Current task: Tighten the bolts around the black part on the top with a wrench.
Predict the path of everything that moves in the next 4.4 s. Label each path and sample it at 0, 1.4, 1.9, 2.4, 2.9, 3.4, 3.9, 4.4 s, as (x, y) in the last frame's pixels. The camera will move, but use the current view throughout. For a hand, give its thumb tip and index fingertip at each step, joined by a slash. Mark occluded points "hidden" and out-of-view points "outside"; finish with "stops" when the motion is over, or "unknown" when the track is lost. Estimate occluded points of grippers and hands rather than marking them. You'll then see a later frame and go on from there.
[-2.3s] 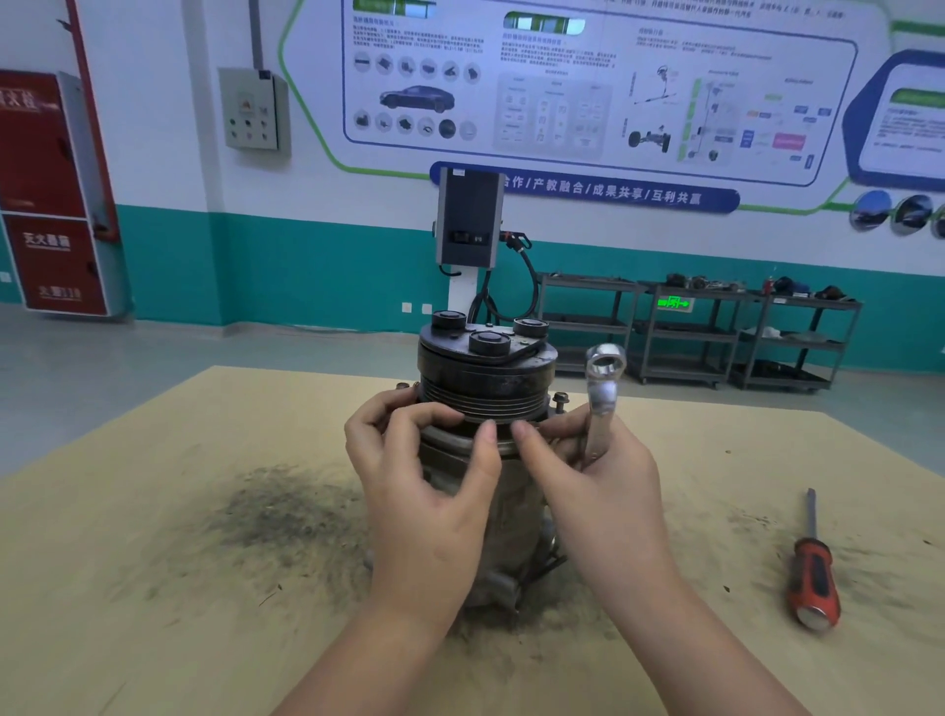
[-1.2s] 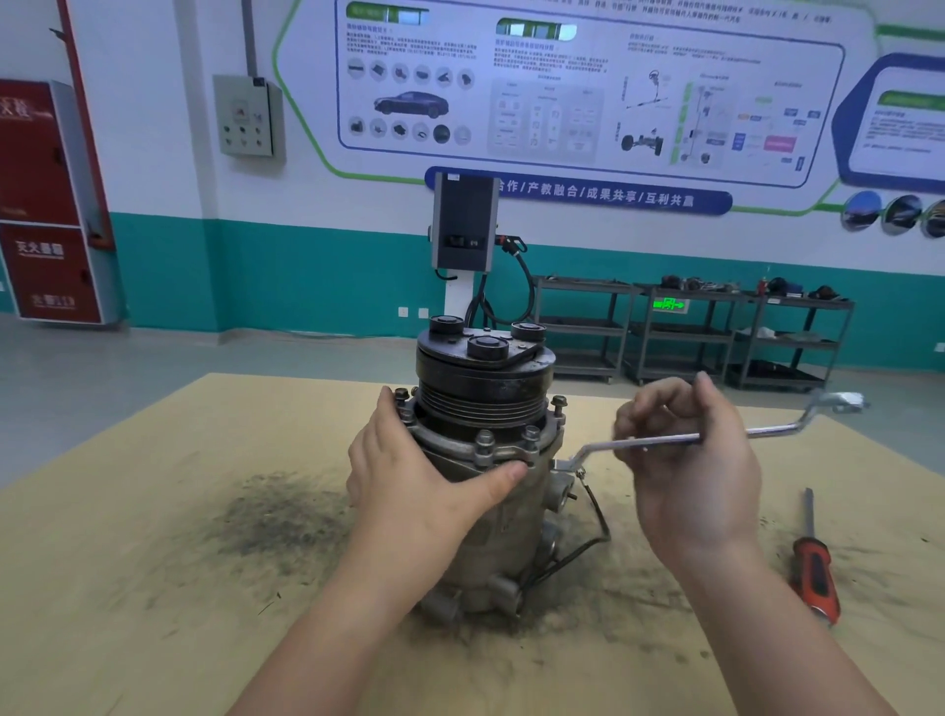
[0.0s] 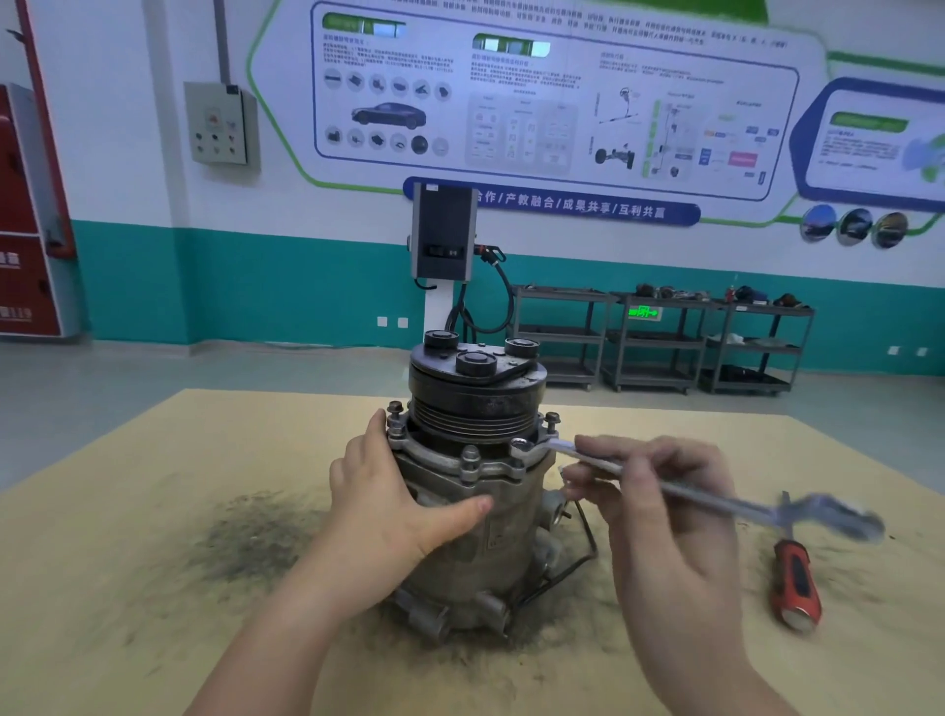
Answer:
silver offset ring wrench: (672, 489) (666, 520) (700, 415) (615, 414) (633, 503) (624, 414) (679, 491) (509, 477)
left hand: (485, 502)/(386, 399) (485, 503)/(408, 406) (484, 503)/(416, 414) (481, 504)/(411, 411) (483, 499)/(410, 414) (482, 503)/(410, 407) (488, 502)/(406, 406) (475, 507)/(404, 427)
right hand: (642, 458)/(632, 450) (609, 465)/(614, 463) (641, 386)/(648, 373) (595, 410)/(605, 404) (610, 453)/(609, 444) (600, 374)/(598, 389) (646, 447)/(648, 440) (489, 415)/(475, 397)

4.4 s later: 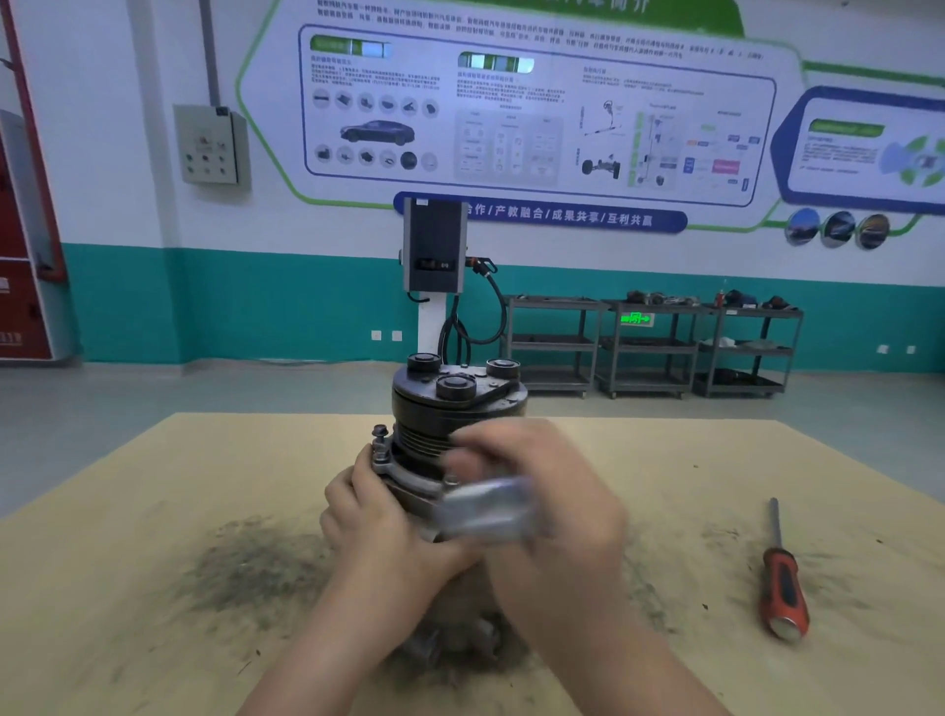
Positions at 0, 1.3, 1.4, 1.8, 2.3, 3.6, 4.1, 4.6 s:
silver offset ring wrench: (484, 505) (457, 450) (454, 417) (625, 387) (617, 401) (613, 394) (519, 470) (611, 398)
metal compressor with black pulley: (455, 509) (491, 447) stops
left hand: (463, 528)/(391, 450) (477, 445)/(423, 401) (507, 446)/(438, 402) (507, 457)/(439, 402) (509, 458)/(436, 407) (509, 448)/(416, 376) (506, 466)/(426, 378) (505, 463)/(435, 377)
right hand: (463, 445)/(450, 426) (468, 438)/(468, 429) (469, 413)/(467, 407) (611, 376)/(618, 365) (587, 380)/(590, 382) (595, 387)/(596, 377) (501, 433)/(503, 431) (589, 386)/(588, 379)

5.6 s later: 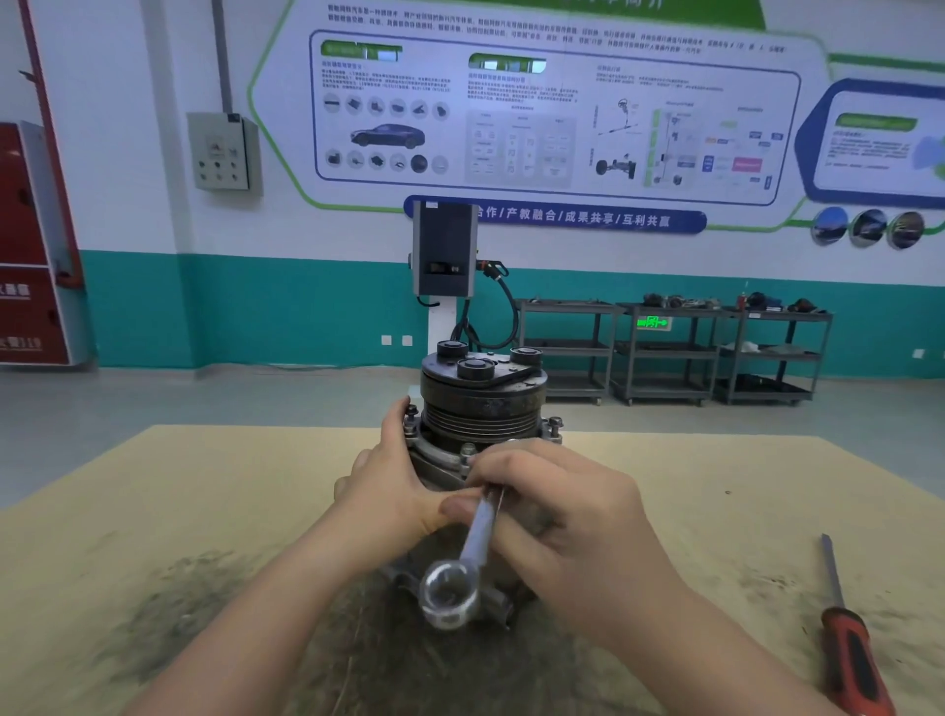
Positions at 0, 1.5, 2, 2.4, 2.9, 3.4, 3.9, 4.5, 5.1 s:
silver offset ring wrench: (478, 534) (622, 421) (610, 427) (653, 447) (448, 527) (632, 406) (614, 421) (640, 459) (634, 429)
left hand: (491, 496)/(415, 388) (501, 491)/(419, 386) (500, 495)/(414, 386) (500, 495)/(416, 386) (452, 460)/(404, 386) (497, 495)/(415, 390) stops
right hand: (453, 489)/(470, 477) (606, 403)/(618, 395) (601, 402)/(591, 410) (618, 416)/(636, 423) (438, 478)/(458, 483) (588, 402)/(606, 374) (584, 405)/(601, 398) (566, 428)/(573, 407) (615, 416)/(619, 410)

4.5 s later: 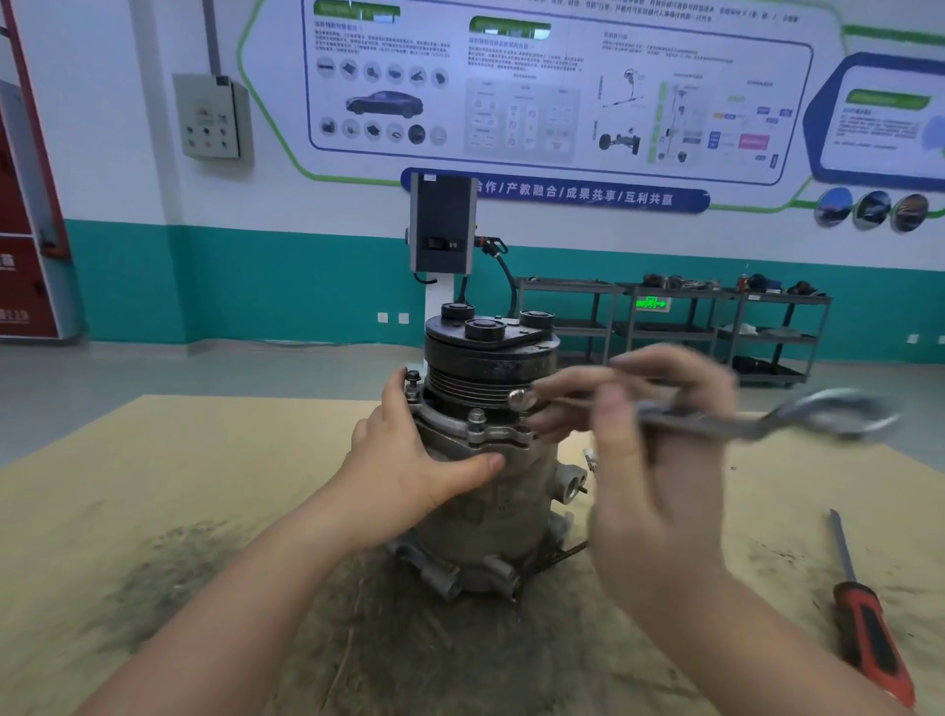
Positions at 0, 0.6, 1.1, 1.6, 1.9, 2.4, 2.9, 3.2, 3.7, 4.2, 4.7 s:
silver offset ring wrench: (679, 418) (655, 396) (710, 403) (636, 399) (675, 471) (664, 393) (654, 400) (632, 490) (665, 389) (657, 390) (634, 404)
right hand: (593, 387)/(604, 361) (634, 382)/(640, 375) (633, 365)/(635, 356) (623, 387)/(633, 381) (602, 416)/(578, 413) (633, 381)/(641, 369) (630, 386)/(639, 381) (566, 430)/(538, 420) (625, 381)/(635, 366) (623, 383)/(638, 372) (613, 391)/(628, 386)

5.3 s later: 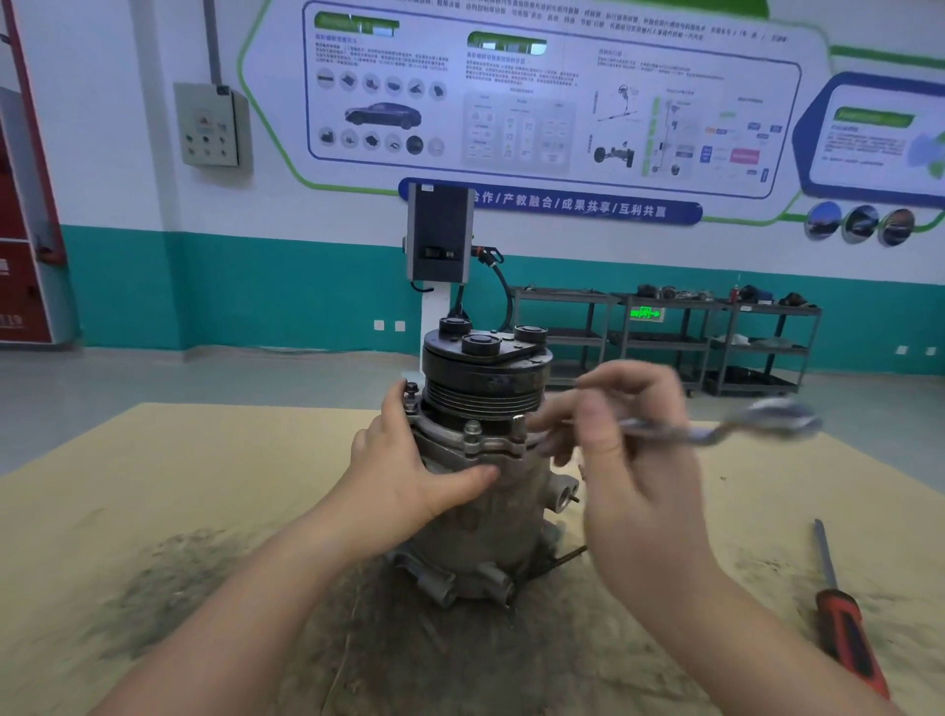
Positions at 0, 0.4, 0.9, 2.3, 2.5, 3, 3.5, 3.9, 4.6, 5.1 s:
silver offset ring wrench: (657, 431) (650, 404) (637, 406) (640, 417) (665, 456) (682, 414) (637, 405) (641, 433) (664, 461) (670, 391)
right hand: (581, 384)/(581, 390) (616, 392)/(619, 381) (609, 396)/(612, 386) (616, 410)/(620, 399) (617, 431)/(614, 422) (620, 394)/(618, 382) (611, 400)/(615, 388) (616, 420)/(620, 411) (614, 425)/(610, 421) (633, 379)/(643, 365)

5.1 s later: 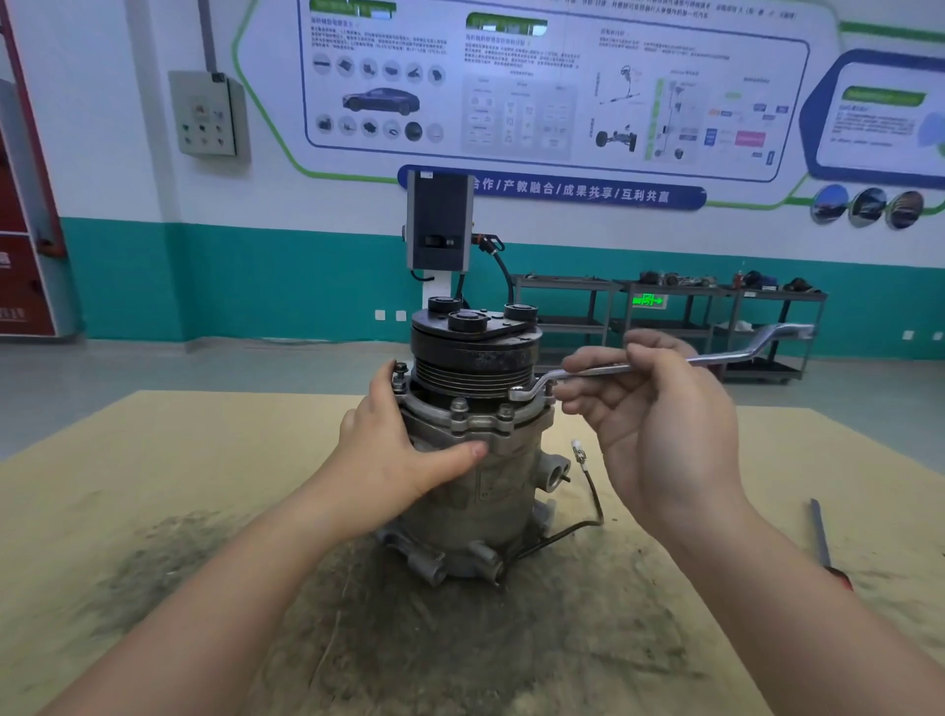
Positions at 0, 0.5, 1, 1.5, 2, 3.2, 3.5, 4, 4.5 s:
silver offset ring wrench: (657, 365) (624, 391) (656, 417) (667, 377) (638, 395) (649, 381) (630, 382) (622, 388) (618, 382)
left hand: (487, 447)/(403, 351) (488, 447)/(409, 353) (488, 445)/(407, 351) (487, 437)/(390, 348) (380, 368)/(401, 358) (387, 373)/(400, 371) (395, 373)/(391, 372) (399, 369)/(396, 366) (392, 365)/(395, 368)
right hand: (621, 354)/(629, 339) (596, 382)/(604, 376) (609, 393)/(608, 388) (621, 353)/(624, 351) (608, 385)/(609, 374) (628, 370)/(629, 363) (606, 369)/(608, 365) (606, 381)/(615, 377) (612, 357)/(606, 369)

